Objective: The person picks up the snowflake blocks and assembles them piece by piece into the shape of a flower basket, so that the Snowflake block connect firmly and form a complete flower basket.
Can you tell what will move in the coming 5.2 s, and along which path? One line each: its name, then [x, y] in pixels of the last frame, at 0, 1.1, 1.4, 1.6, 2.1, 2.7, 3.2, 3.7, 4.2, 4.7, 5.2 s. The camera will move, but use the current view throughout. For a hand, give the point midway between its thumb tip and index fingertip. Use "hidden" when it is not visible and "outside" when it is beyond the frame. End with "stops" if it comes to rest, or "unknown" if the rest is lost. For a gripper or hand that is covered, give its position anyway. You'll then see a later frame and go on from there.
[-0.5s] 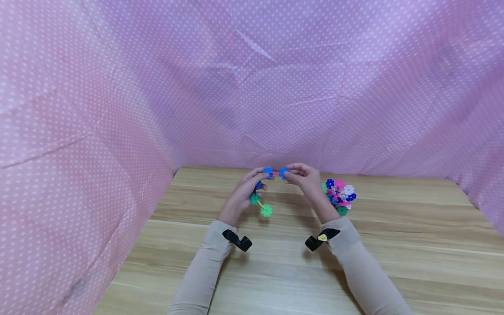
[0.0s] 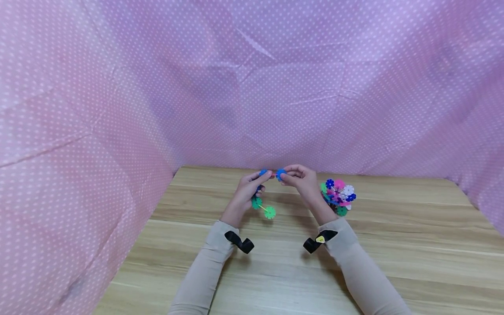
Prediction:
blue and green snowflake block arch: [259, 187] [261, 192] [264, 188] [266, 179] [282, 173] [299, 161] [321, 160] [339, 162] [341, 170] stops
left hand: [271, 174] [273, 178] [275, 177] [277, 179] [287, 191] [285, 175] [303, 181] [319, 188] [323, 196] [322, 194] [320, 192]
right hand: [281, 173] [282, 176] [284, 171] [289, 165] [306, 159] [324, 166] [346, 171] [361, 173] [360, 177] [359, 181] [357, 183]

